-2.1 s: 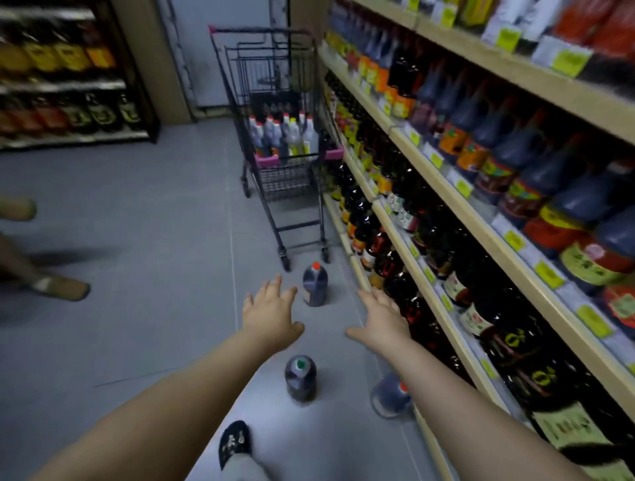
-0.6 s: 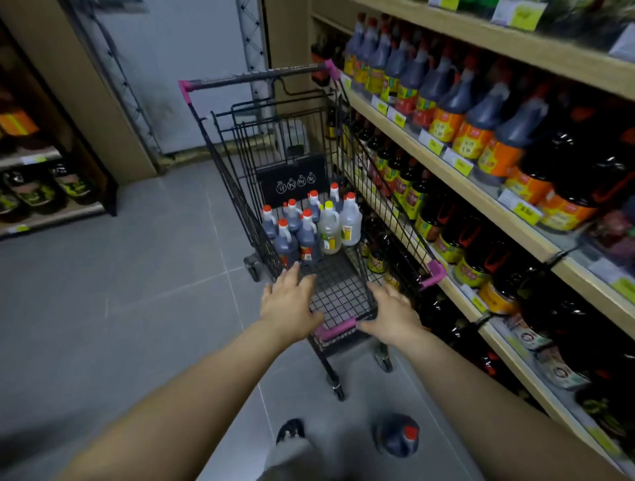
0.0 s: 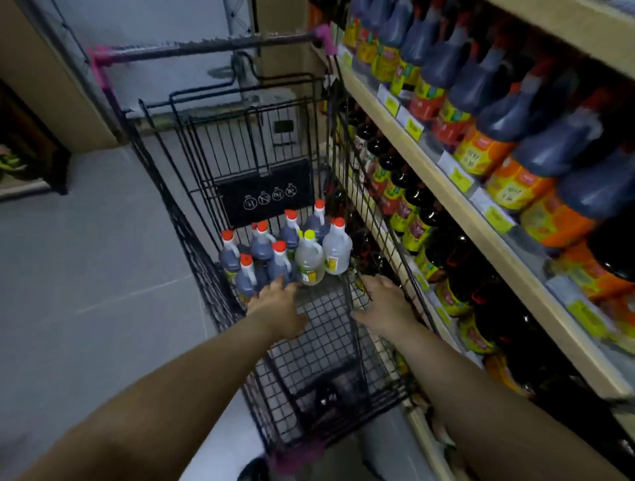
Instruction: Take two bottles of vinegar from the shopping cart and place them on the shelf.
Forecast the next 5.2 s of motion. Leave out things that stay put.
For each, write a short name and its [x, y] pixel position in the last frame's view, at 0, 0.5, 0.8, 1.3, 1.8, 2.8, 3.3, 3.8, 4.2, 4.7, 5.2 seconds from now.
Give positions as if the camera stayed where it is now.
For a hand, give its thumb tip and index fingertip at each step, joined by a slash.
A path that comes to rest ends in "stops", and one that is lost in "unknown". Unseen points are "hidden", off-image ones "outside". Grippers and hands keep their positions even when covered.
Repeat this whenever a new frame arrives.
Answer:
yellow-capped pale vinegar bottle: [310, 260] [310, 260] [309, 256] [316, 272] [305, 273] outside hidden hidden hidden hidden hidden
red-capped clear vinegar bottle: [337, 248] [337, 248] [337, 248] [335, 249] [342, 271] outside hidden hidden hidden hidden hidden
left hand: [308, 316]/[295, 280] [325, 254]/[318, 255] [322, 245]/[324, 252] [323, 256]/[313, 269] [320, 237]/[298, 251] outside unknown
right hand: [349, 310]/[363, 271] [346, 263]/[350, 244] [343, 254]/[346, 247] [336, 246]/[341, 250] [340, 254]/[343, 269] outside unknown

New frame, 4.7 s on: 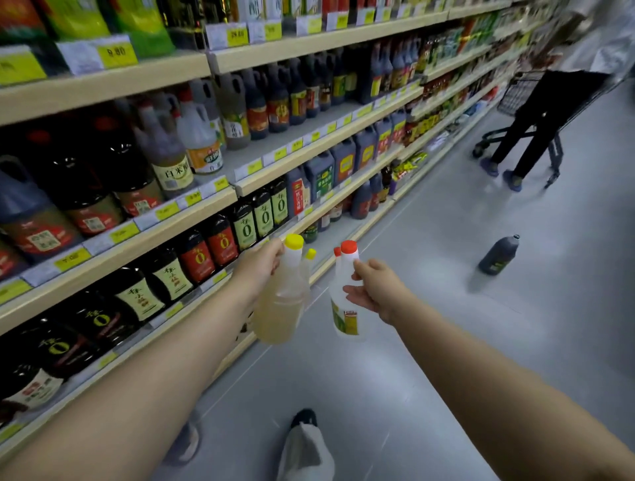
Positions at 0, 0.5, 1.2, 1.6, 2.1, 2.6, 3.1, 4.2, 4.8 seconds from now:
yellow-capped pale vinegar bottle: [283, 297] [280, 206] [275, 173] [250, 175] [247, 168] [243, 168] [251, 152] [277, 117] [256, 125]
red-capped clear vinegar bottle: [348, 295] [336, 196] [302, 110] [262, 108] [242, 121] stops
left hand: [282, 246]/[269, 258] [274, 166]/[265, 171] [255, 138]/[257, 141] [228, 144]/[229, 141] [227, 135]/[222, 140] [216, 140]/[221, 137] [235, 117]/[251, 118] [262, 135]/[270, 135] [258, 162]/[245, 160]
right hand: [355, 262]/[351, 271] [331, 185]/[339, 182] [297, 111]/[312, 106] [255, 109]/[270, 104] [240, 111]/[239, 118] [236, 108]/[236, 118] [247, 118]/[248, 119] [290, 134]/[292, 106] [260, 137]/[264, 117]

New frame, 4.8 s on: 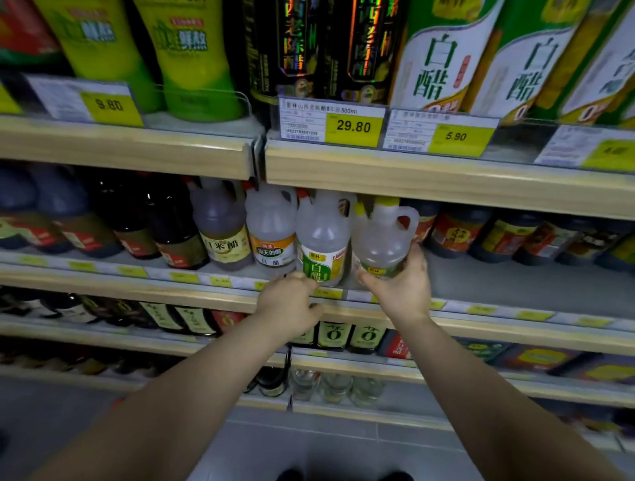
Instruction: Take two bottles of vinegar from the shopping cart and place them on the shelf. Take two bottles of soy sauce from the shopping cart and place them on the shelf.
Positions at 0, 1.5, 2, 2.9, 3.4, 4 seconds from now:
left hand: [321, 299]/[319, 278] [315, 293]/[293, 257] [146, 480]/[89, 446] outside outside outside
right hand: [359, 267]/[397, 239] [341, 292]/[386, 257] [177, 432]/[190, 355] outside outside outside

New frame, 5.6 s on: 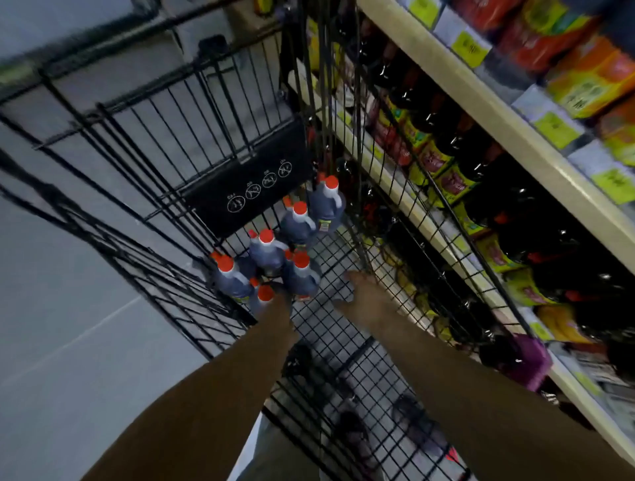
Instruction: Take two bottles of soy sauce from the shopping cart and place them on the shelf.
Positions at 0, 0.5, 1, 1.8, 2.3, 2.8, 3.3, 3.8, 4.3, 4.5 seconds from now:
dark bottle with red cap and red-yellow label: [267, 301] [312, 294] [383, 283] outside hidden hidden hidden hidden hidden hidden
dark bottle with red cap and orange label: [302, 276] [302, 276] [418, 306] outside hidden hidden hidden hidden hidden hidden
right hand: [333, 300]/[345, 271] [310, 283]/[315, 288] [437, 288]/[443, 314] outside unknown

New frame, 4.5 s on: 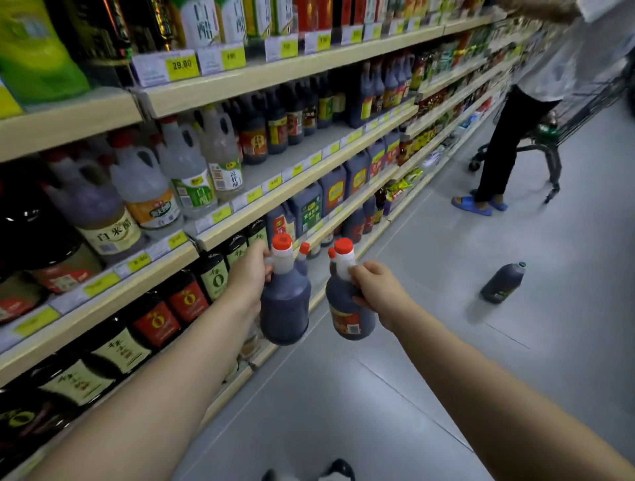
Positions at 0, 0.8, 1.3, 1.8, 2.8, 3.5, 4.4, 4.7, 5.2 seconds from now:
dark bottle with red cap and red-yellow label: [285, 298] [290, 178] [289, 173] [291, 178] [291, 159] [342, 134] [314, 127] [285, 129] [277, 138]
dark bottle with red cap and orange label: [350, 297] [316, 143] [286, 120] [268, 136] stops
left hand: [267, 245]/[267, 261] [272, 141]/[273, 150] [258, 152]/[265, 150] [258, 167]/[265, 162] [268, 139]/[284, 141] [344, 94]/[339, 107] [286, 190]/[257, 176] [284, 191]/[256, 179] [279, 191]/[262, 186]
right hand: [350, 267]/[349, 276] [312, 138]/[333, 137] [283, 120]/[296, 120] [263, 129]/[260, 126] [278, 130]/[273, 136] [342, 158]/[343, 138] [320, 145]/[318, 116] [290, 149]/[291, 126] [280, 155]/[284, 140]

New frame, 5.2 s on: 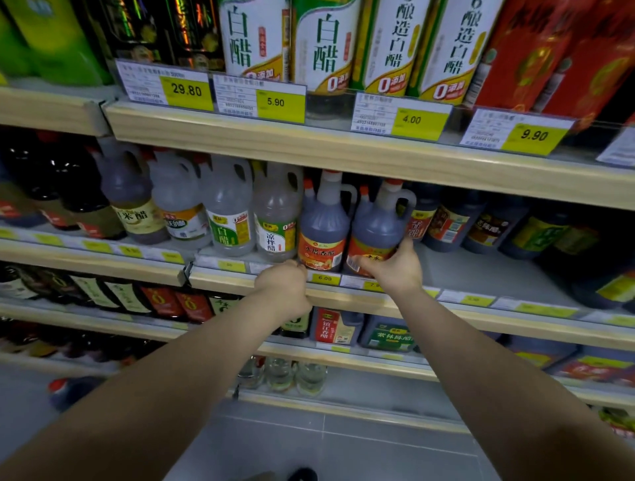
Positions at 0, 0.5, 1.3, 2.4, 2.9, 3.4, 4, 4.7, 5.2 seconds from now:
left hand: [306, 295]/[302, 272] [315, 272]/[330, 220] [327, 263]/[338, 212] outside outside outside outside outside outside
right hand: [354, 254]/[390, 238] [365, 263]/[391, 222] [360, 256]/[390, 215] outside outside outside outside outside outside

